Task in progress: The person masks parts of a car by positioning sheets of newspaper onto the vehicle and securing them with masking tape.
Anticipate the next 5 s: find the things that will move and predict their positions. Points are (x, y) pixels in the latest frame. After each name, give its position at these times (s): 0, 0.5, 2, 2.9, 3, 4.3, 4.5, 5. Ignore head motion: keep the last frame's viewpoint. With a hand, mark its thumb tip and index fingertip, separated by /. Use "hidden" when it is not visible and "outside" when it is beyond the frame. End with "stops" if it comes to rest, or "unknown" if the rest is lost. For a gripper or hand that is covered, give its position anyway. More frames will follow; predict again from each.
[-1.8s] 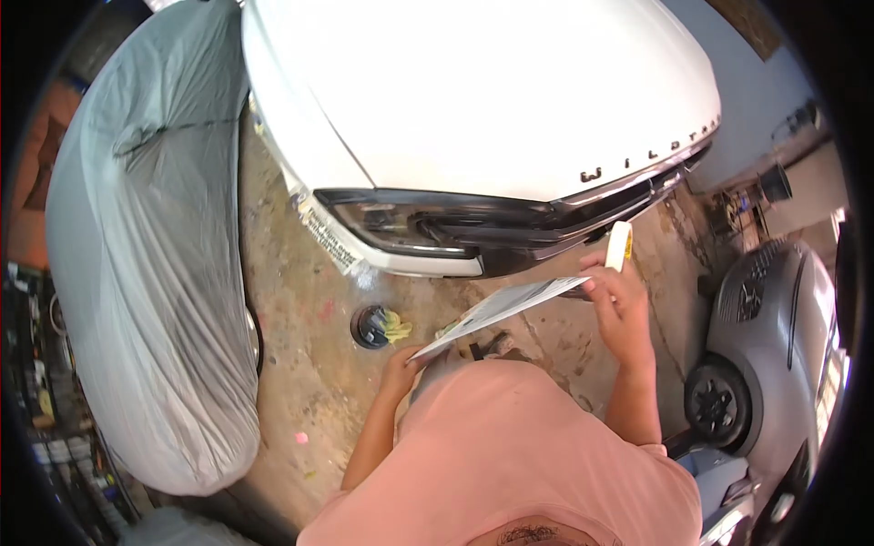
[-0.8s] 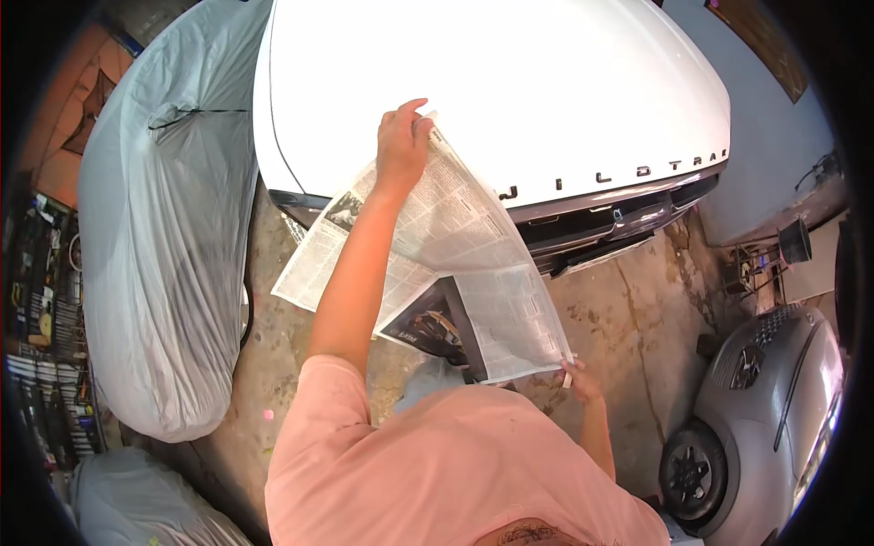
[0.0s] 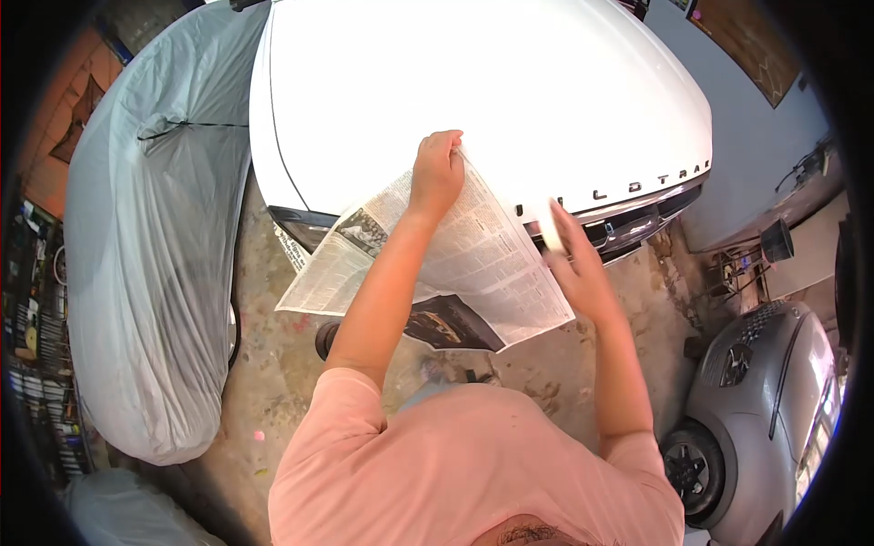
newspaper sheet with dark car advert: (434, 259) (417, 256) (411, 258) (417, 249) (419, 250) (432, 258) (433, 262) (445, 265)
roll of masking tape: (550, 229) (491, 156) (492, 153) (480, 230) (498, 242) (526, 229) (526, 231) (555, 296)
left hand: (458, 150)/(462, 136) (466, 160)/(464, 150) (463, 160)/(460, 157) (461, 148)/(458, 149) (465, 146)/(460, 147) (475, 181)/(478, 154) (476, 186)/(482, 158) (476, 187)/(487, 164)
right hand: (552, 250)/(552, 204) (489, 180)/(484, 171) (488, 181)/(483, 169) (480, 252)/(486, 243) (499, 264)/(499, 257) (547, 228)/(536, 227) (547, 229)/(537, 228) (561, 301)/(555, 299)

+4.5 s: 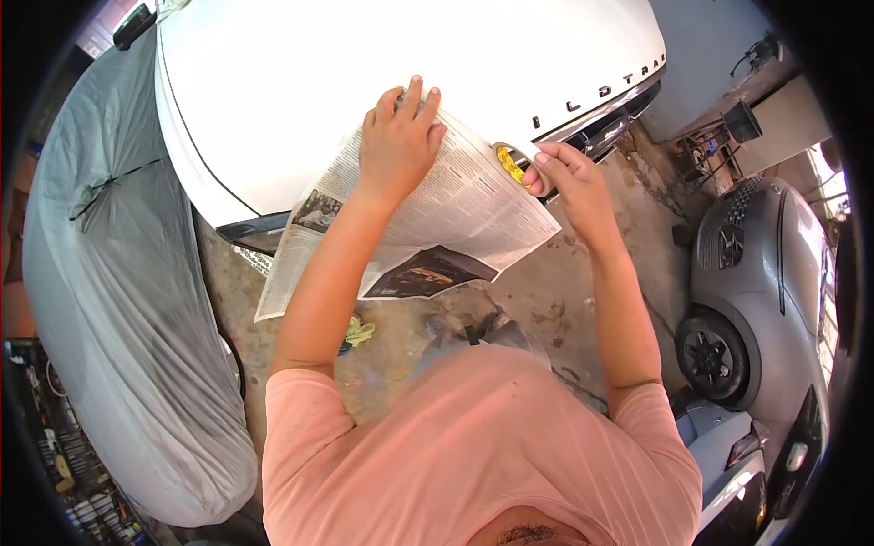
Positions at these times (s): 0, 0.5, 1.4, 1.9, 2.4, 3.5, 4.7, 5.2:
newspaper sheet with dark car advert: (417, 225) (432, 224) (400, 208) (389, 217) (404, 224) (424, 236) (509, 242) (522, 244)
roll of masking tape: (516, 162) (559, 224) (629, 326) (610, 304) (598, 291) (585, 294) (611, 285) (622, 273)
left hand: (440, 126)/(438, 93) (441, 128)/(447, 99) (552, 235)/(551, 234) (550, 282)/(553, 280) (564, 287)/(564, 287) (567, 292)/(572, 290) (598, 283)/(593, 279) (604, 288)/(601, 282)
right hand: (541, 155)/(526, 156) (568, 228)/(559, 227) (630, 332)/(627, 330) (614, 308)/(607, 311) (598, 286)/(593, 294) (584, 286)/(585, 297) (613, 302)/(608, 290) (615, 297)/(609, 291)

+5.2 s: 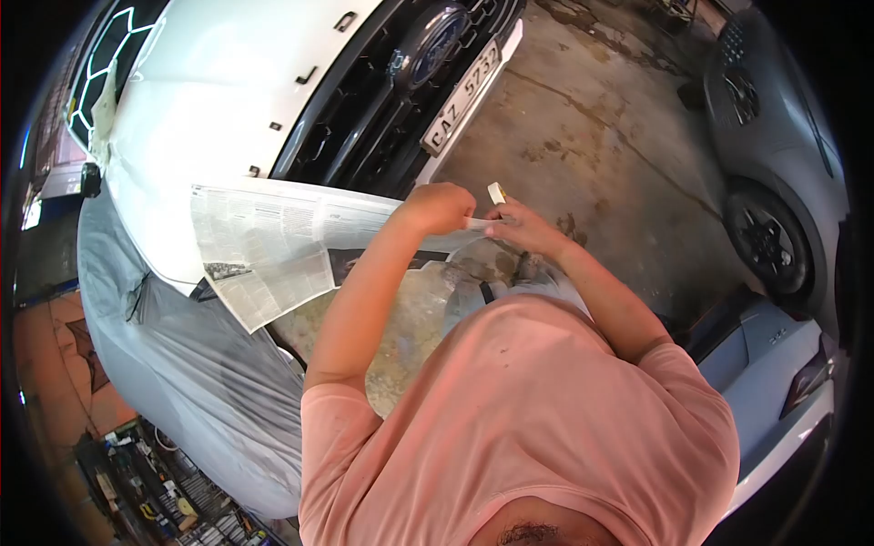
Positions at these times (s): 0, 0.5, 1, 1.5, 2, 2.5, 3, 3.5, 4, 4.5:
newspaper sheet with dark car advert: (314, 239) (298, 252) (309, 318) (259, 371) (244, 340) (199, 317) (196, 324) (197, 317) (202, 309) (206, 307)
roll of masking tape: (497, 195) (499, 223) (540, 142) (186, 263) (181, 265) (123, 264) (110, 307) (117, 305) (122, 287) (126, 281)
left hand: (463, 227)/(459, 221) (330, 209)/(331, 201) (252, 330)/(253, 305) (251, 394)/(246, 383) (252, 351)/(253, 348) (229, 324)/(232, 322) (238, 308)/(242, 305) (242, 294)/(247, 292) (249, 287)/(255, 285) (252, 285)/(257, 284)
right hand: (487, 230)/(492, 222) (500, 260)/(508, 258) (553, 213)/(561, 203) (223, 295)/(222, 291) (195, 288)/(199, 278) (137, 278)/(136, 272) (119, 317)/(119, 308) (118, 321)/(118, 312) (114, 311)/(114, 299) (114, 307)/(115, 292)

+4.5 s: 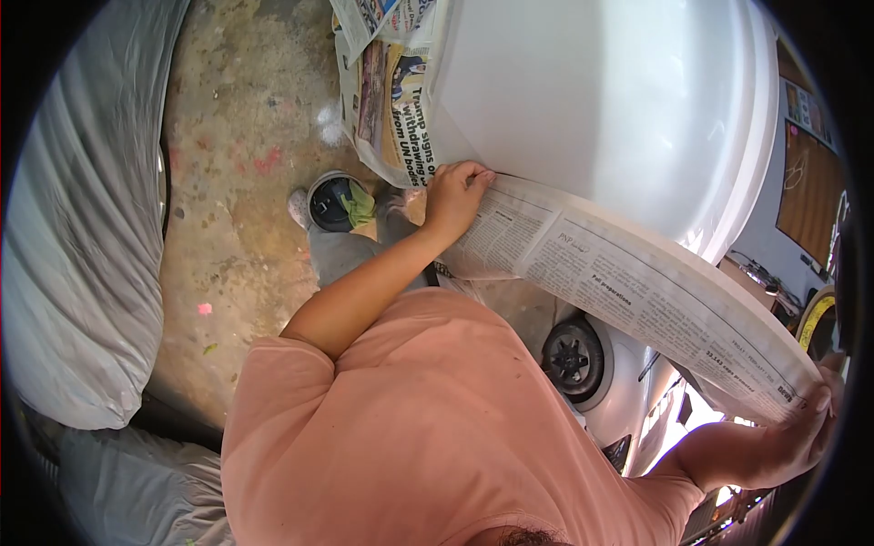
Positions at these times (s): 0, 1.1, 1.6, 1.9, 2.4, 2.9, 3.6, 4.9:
newspaper sheet with dark car advert: (608, 276) (619, 284) (625, 291) (616, 320) (629, 303) (639, 309) (654, 319) (622, 342)
roll of masking tape: (821, 328) (822, 334) (812, 345) (793, 423) (795, 376) (794, 370) (776, 361) (677, 350)
left hand: (491, 176)/(484, 175) (489, 202)/(490, 184) (504, 210)/(509, 186) (508, 213)/(511, 187) (508, 206)/(509, 187) (526, 220)/(533, 196) (570, 249)/(580, 218) (595, 271)/(617, 241)

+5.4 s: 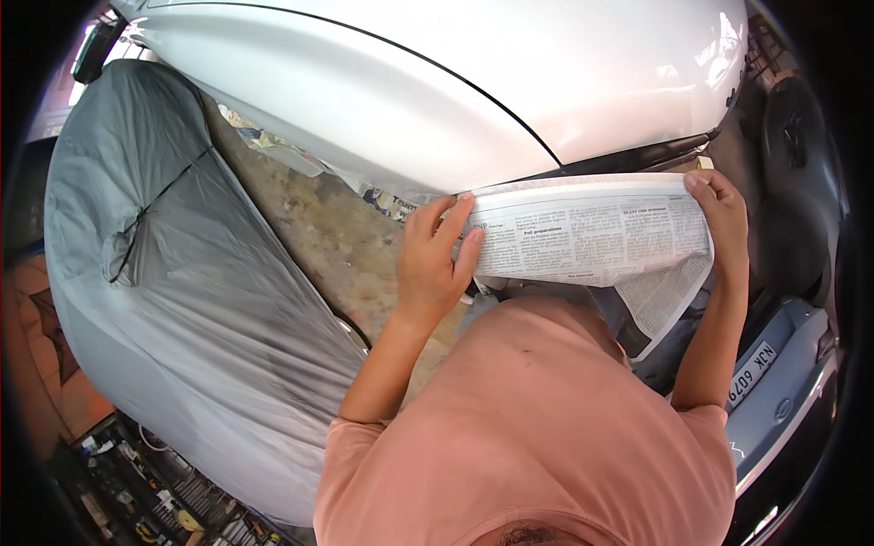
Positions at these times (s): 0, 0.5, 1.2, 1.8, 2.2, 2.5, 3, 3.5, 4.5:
newspaper sheet with dark car advert: (587, 238) (589, 237) (595, 234) (578, 226) (587, 227) (605, 227) (611, 229) (610, 228) (613, 221)
roll of masking tape: (702, 165) (701, 163) (707, 154) (707, 141) (708, 140) stops
left hand: (473, 233)/(469, 198) (488, 227)/(478, 193) (494, 239)/(495, 201) (515, 263)/(512, 206) (519, 275)/(519, 212) (520, 275)/(522, 214) (539, 273)/(545, 212) (561, 271)/(563, 204) (595, 268)/(585, 192)
right hand: (689, 177)/(685, 183) (685, 175)/(680, 181) (677, 166)/(674, 174) (674, 154)/(676, 166) (679, 151)/(678, 154) (679, 157)/(677, 157) (679, 156)/(680, 165) (677, 154)/(678, 164) (675, 149)/(674, 157)

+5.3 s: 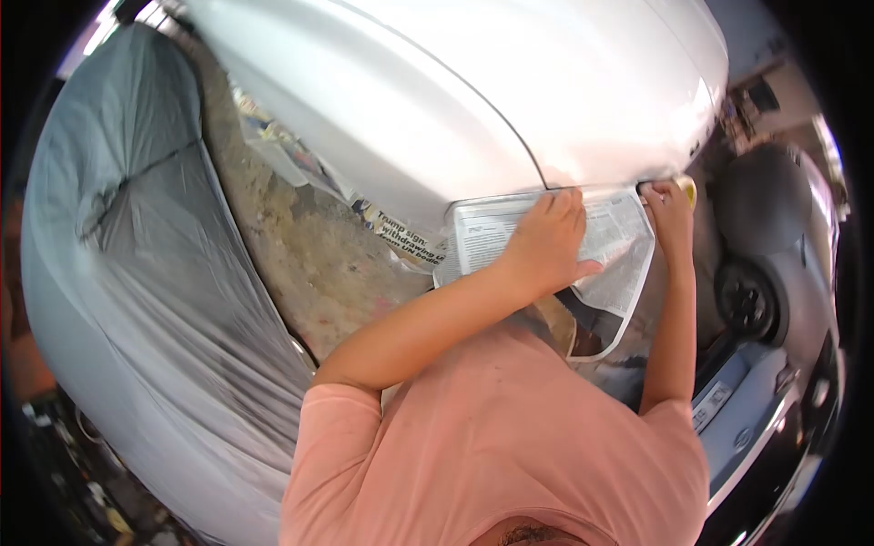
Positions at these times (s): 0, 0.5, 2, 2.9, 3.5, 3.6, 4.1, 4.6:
newspaper sheet with dark car advert: (546, 246) (467, 272) (556, 238) (625, 252) (637, 247) (638, 235) (616, 210) (622, 206)
roll of masking tape: (684, 191) (635, 360) (605, 375) (711, 262) (738, 209) (736, 171) (700, 160) (708, 149)
left hand: (598, 268)/(581, 205) (538, 332)/(537, 296) (432, 277)/(418, 249) (645, 299)/(629, 233) (652, 229)/(649, 218) (652, 198)/(648, 188) (644, 177)/(645, 171) (675, 185)/(679, 169)
right hand: (646, 190)/(654, 189) (601, 365)/(622, 335) (585, 342)/(610, 341) (702, 291)/(699, 284) (721, 220)/(719, 221) (721, 178)/(719, 175) (658, 166)/(668, 153) (675, 155)/(681, 146)

